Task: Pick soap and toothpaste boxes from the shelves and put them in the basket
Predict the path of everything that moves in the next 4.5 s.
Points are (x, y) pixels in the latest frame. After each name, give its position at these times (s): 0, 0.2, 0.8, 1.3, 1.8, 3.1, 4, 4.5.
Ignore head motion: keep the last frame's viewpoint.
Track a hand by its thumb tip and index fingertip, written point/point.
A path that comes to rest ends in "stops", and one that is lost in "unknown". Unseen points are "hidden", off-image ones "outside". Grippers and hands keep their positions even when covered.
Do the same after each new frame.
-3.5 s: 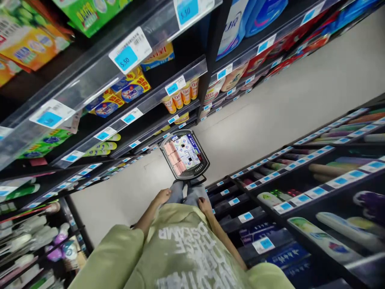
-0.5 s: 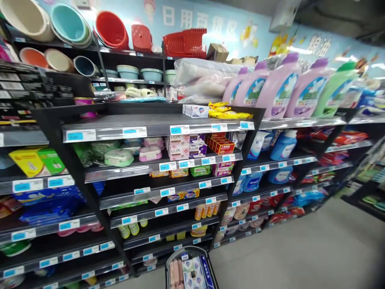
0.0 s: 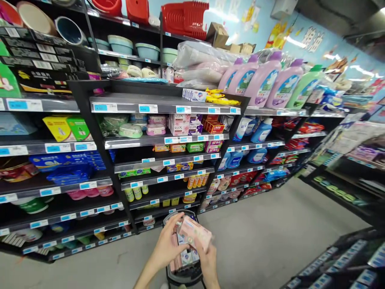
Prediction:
pink wrapped soap bar: (195, 234) (195, 239) (179, 252) (182, 255) (185, 255) (207, 261) (205, 256) (204, 257)
left hand: (186, 244)/(183, 213) (181, 256)/(178, 233) (158, 259)/(160, 236) (158, 264)/(162, 251) (168, 259)/(168, 239) (188, 261)/(187, 241) (186, 258)/(185, 241) (186, 254)/(186, 250)
right hand: (195, 238)/(194, 233) (204, 244)/(199, 241) (198, 248)/(179, 247) (200, 247)/(186, 244) (204, 250)/(191, 242) (231, 270)/(224, 250) (225, 260)/(216, 248) (228, 255)/(217, 245)

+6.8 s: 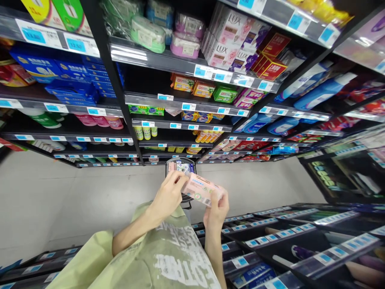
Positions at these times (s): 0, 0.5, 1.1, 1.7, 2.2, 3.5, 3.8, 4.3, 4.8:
pink wrapped soap bar: (203, 189) (203, 192) (205, 192) (205, 192) (206, 191) (208, 194) (192, 187) (174, 187) (180, 198)
left hand: (175, 186)/(189, 184) (178, 186)/(193, 186) (178, 183)/(192, 186) (180, 183)/(192, 187) (181, 185)/(197, 188) (190, 194)/(196, 184) (190, 189)/(187, 173) (171, 169)/(172, 169) (186, 187)/(188, 180)
right hand: (212, 190)/(214, 187) (207, 191)/(215, 188) (206, 191)/(215, 187) (207, 191)/(214, 188) (209, 191)/(217, 188) (202, 199)/(216, 202) (188, 206)/(181, 204) (184, 211)/(189, 195) (183, 197)/(191, 187)

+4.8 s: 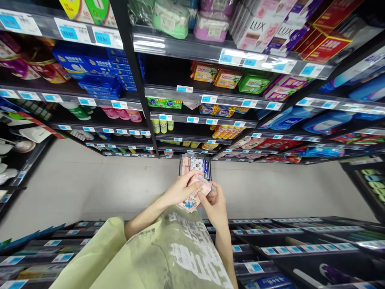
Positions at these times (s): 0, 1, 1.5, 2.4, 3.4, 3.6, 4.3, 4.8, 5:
pink wrapped soap bar: (195, 193) (205, 184) (203, 185) (200, 183) stops
left hand: (201, 183)/(204, 176) (198, 179)/(198, 173) (195, 179)/(195, 171) (192, 175)/(193, 171) stops
right hand: (198, 193)/(207, 184) (220, 185)/(218, 184) (222, 183)/(214, 183) (219, 184)/(208, 186) stops

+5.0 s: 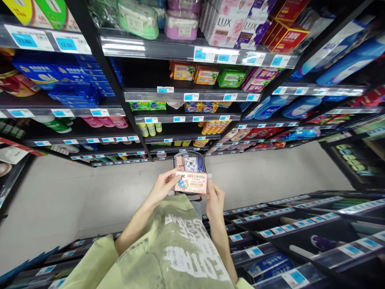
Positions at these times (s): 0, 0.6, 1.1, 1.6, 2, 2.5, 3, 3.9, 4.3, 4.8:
pink wrapped soap bar: (191, 182) (190, 182) (187, 184) (189, 192) (184, 191) stops
left hand: (181, 175)/(184, 170) (181, 172)/(183, 169) (179, 170)/(182, 166) (189, 183)/(196, 187) (170, 181)/(191, 186) (171, 180)/(189, 183) (173, 179)/(190, 183) (173, 180)/(189, 183) (173, 180)/(190, 182) (176, 179)/(187, 180)
right hand: (209, 180)/(200, 184) (208, 180)/(200, 182) (198, 195)/(197, 176) (188, 196)/(191, 179) (187, 197)/(188, 178) (186, 197)/(189, 179) (186, 196)/(189, 179) (185, 196)/(188, 178) (186, 196)/(189, 178) (189, 194)/(189, 177)

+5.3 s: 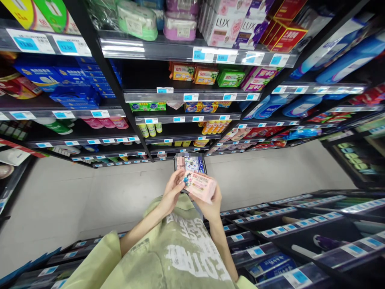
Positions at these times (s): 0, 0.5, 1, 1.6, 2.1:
pink wrapped soap bar: (200, 185) (204, 185) (199, 184) (195, 184) (190, 180)
left hand: (185, 182)/(185, 170) (192, 189)/(188, 169) (195, 190)/(189, 173) (193, 188)/(192, 176) (192, 185)/(192, 173)
right hand: (191, 192)/(203, 176) (200, 190)/(210, 173) (204, 183)/(205, 176) (211, 178)/(202, 178) (207, 175)/(195, 175)

